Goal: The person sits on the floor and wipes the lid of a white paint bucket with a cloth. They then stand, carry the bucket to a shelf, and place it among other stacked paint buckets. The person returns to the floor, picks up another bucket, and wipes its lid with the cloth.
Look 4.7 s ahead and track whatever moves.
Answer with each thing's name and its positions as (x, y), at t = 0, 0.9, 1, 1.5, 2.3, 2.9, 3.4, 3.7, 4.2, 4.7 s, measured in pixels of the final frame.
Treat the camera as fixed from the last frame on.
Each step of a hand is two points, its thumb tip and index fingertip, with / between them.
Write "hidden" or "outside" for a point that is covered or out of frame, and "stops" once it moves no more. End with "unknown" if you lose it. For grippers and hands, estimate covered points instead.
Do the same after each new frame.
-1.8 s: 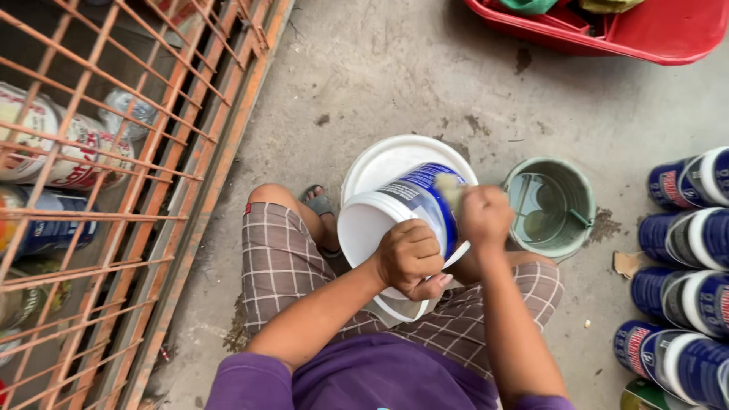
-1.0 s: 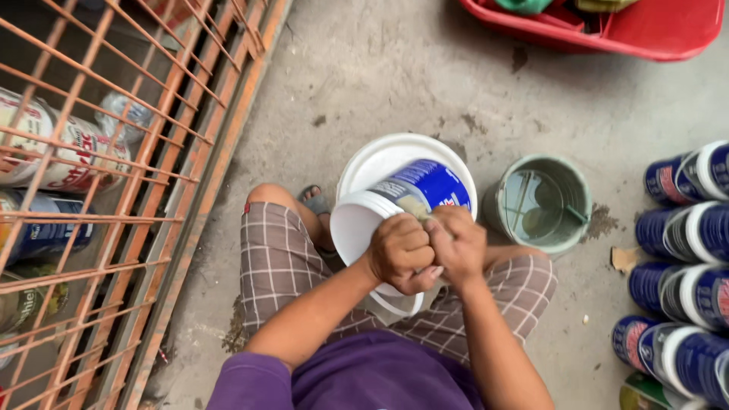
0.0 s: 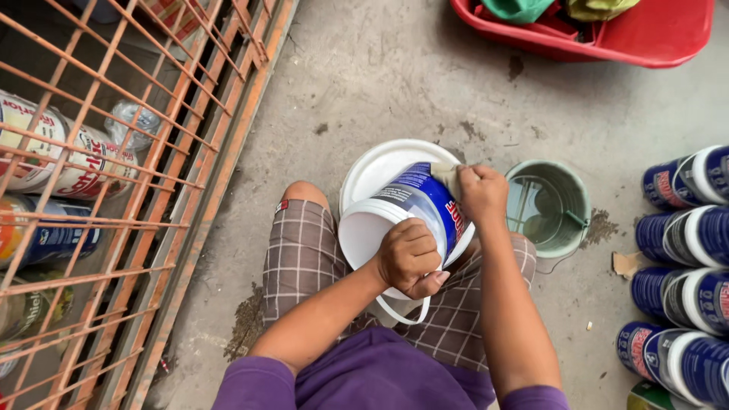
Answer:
beige wiping cloth: (448, 178) (457, 196) (425, 222) (453, 187) (459, 175) (445, 181) (452, 192) (418, 208) (419, 208) (452, 185)
left hand: (447, 273)/(424, 269) (434, 254)/(418, 247) (426, 249)/(421, 232) (426, 238)/(432, 236) (433, 236)/(433, 238) (422, 217)/(408, 211) (431, 240)/(425, 235) (413, 236)/(412, 229) (417, 230)/(410, 227) (422, 236)/(417, 235)
right hand: (461, 166)/(460, 172) (470, 203)/(465, 204) (430, 222)/(423, 220) (470, 187)/(474, 195) (468, 177)/(469, 183) (461, 176)/(459, 176) (459, 203)/(458, 201) (421, 230)/(423, 212) (422, 219)/(423, 222) (462, 176)/(464, 181)

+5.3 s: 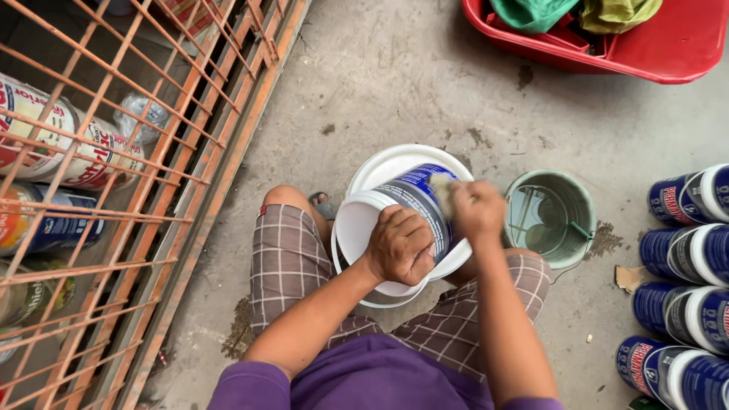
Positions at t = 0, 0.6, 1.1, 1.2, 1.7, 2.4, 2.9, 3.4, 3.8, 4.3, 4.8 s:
beige wiping cloth: (444, 191) (425, 191) (450, 216) (454, 218) (422, 207) (444, 205) (459, 192) (429, 219) (423, 217) (442, 187) (414, 208)
left hand: (431, 246)/(424, 246) (436, 242)/(430, 240) (434, 262)/(423, 263) (440, 259)/(428, 260) (430, 250)/(413, 249) (437, 266)/(431, 243) (424, 226)/(408, 223) (434, 255)/(420, 249) (430, 251)/(422, 252) (420, 249)/(411, 251) (430, 267)/(420, 268)
right hand: (455, 183)/(460, 190) (432, 192)/(434, 189) (463, 207)/(462, 209) (468, 211)/(465, 214) (429, 202)/(433, 203) (450, 194)/(456, 198) (463, 184)/(466, 185) (439, 222)/(443, 218) (427, 221)/(429, 224) (461, 178)/(467, 188) (423, 203)/(429, 202)

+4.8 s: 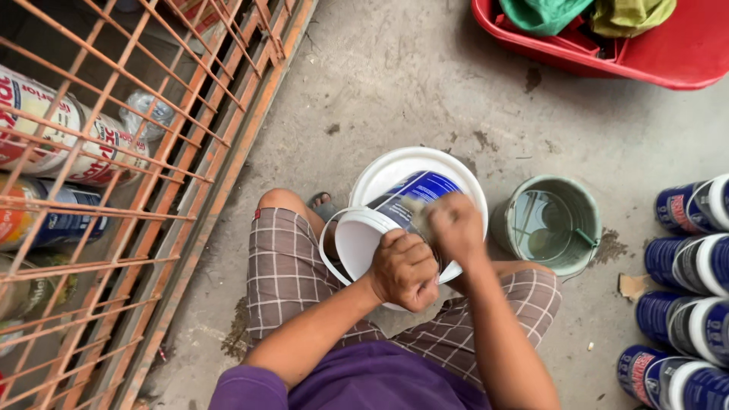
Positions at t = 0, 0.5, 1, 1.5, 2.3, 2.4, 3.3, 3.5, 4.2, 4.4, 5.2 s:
small blue-labelled paint bucket with white lid: (396, 231) (400, 232) (402, 231) (405, 225) (420, 217) (421, 214) (433, 211) (434, 208) (434, 205) (437, 205) (445, 200)
beige wiping cloth: (419, 214) (440, 191) (458, 197) (484, 207) (494, 200) (496, 194) (500, 198) (505, 207) (503, 201) (494, 177) (418, 185)
left hand: (434, 275)/(424, 276) (439, 277)/(425, 277) (454, 251)/(443, 251) (471, 236)/(464, 224) (482, 226)/(470, 194) (486, 224)/(473, 190) (505, 201)/(487, 185) (503, 214)/(494, 185) (479, 235)/(500, 185) (477, 214)/(489, 167) (402, 227)/(386, 207)
right hand: (428, 209)/(435, 207) (453, 180)/(458, 186) (480, 181)/(477, 183) (507, 196)/(503, 196) (472, 199)/(487, 194) (477, 192)/(491, 188) (486, 190)/(492, 191) (491, 205)/(500, 204) (491, 201)/(502, 200) (485, 181)/(493, 175) (398, 221)/(401, 213)

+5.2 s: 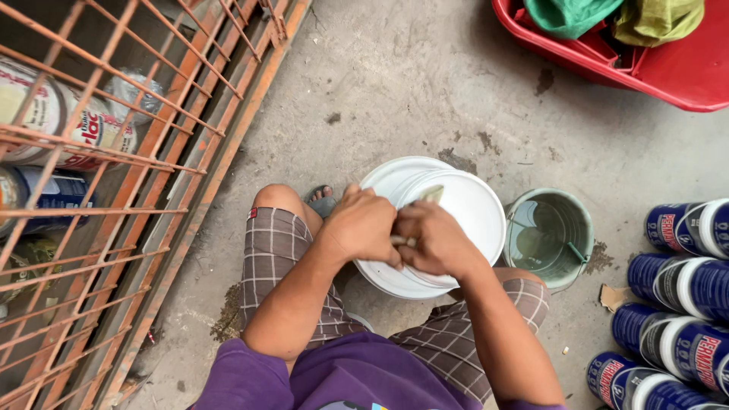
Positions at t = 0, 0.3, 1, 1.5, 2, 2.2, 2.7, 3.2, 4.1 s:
beige wiping cloth: (419, 216) (423, 259) (431, 269) (436, 279) (442, 301) (448, 317) (454, 297) (443, 278) (457, 292)
left hand: (399, 260)/(384, 234) (412, 293)/(402, 255) (419, 304)/(418, 264) (425, 314)/(424, 274) (427, 334)/(432, 295) (429, 337)/(437, 305) (430, 312)/(432, 285) (425, 287)/(422, 275) (451, 294)/(446, 287)
right hand: (395, 253)/(399, 244) (413, 274)/(407, 261) (421, 282)/(425, 269) (425, 294)/(432, 283) (429, 315)/(437, 302) (433, 323)/(445, 313) (436, 297)/(471, 289) (434, 271)/(452, 270) (449, 289)/(474, 281)

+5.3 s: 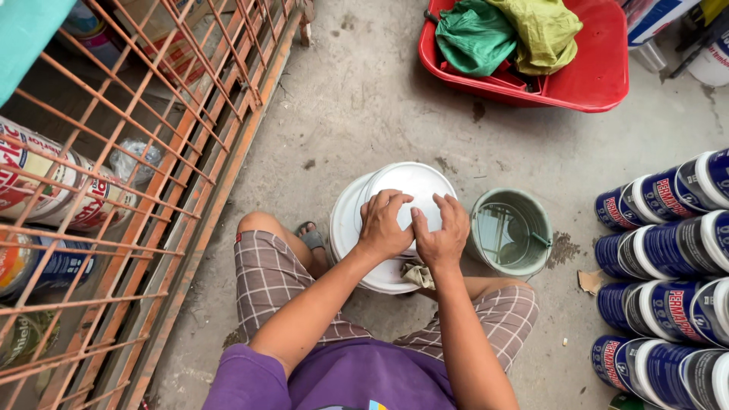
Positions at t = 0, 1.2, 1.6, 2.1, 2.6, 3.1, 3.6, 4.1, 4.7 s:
left hand: (417, 218)/(411, 202) (423, 210)/(401, 186) (410, 208)/(379, 173) (399, 213)/(367, 184) (405, 195)/(374, 174) (404, 183)/(393, 165) (404, 177)/(394, 174) (404, 178)/(391, 175) (416, 173)/(400, 189)
right hand: (413, 210)/(436, 197) (413, 201)/(430, 175) (411, 200)/(429, 176) (421, 201)/(436, 193) (431, 204)/(423, 199) (438, 191)/(433, 198) (433, 176)/(439, 201) (424, 185)/(430, 198) (432, 171)/(430, 194)

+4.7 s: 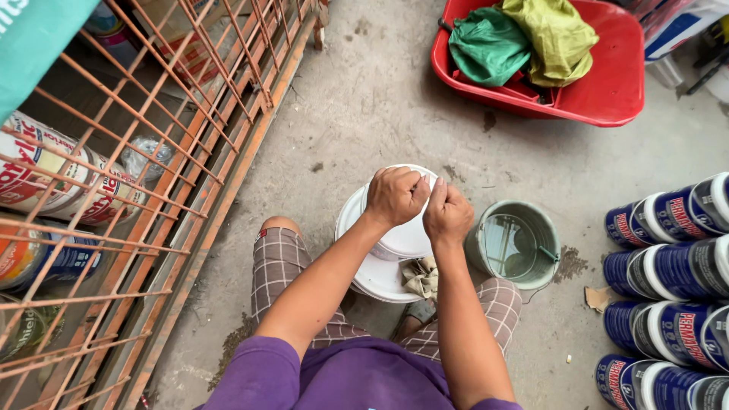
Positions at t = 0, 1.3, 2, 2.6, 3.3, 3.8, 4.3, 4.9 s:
small blue-labelled paint bucket with white lid: (407, 213) outside outside outside outside outside outside outside
left hand: (427, 179)/(410, 194) outside outside outside outside outside outside outside
right hand: (442, 178)/(439, 200) outside outside outside outside outside outside outside

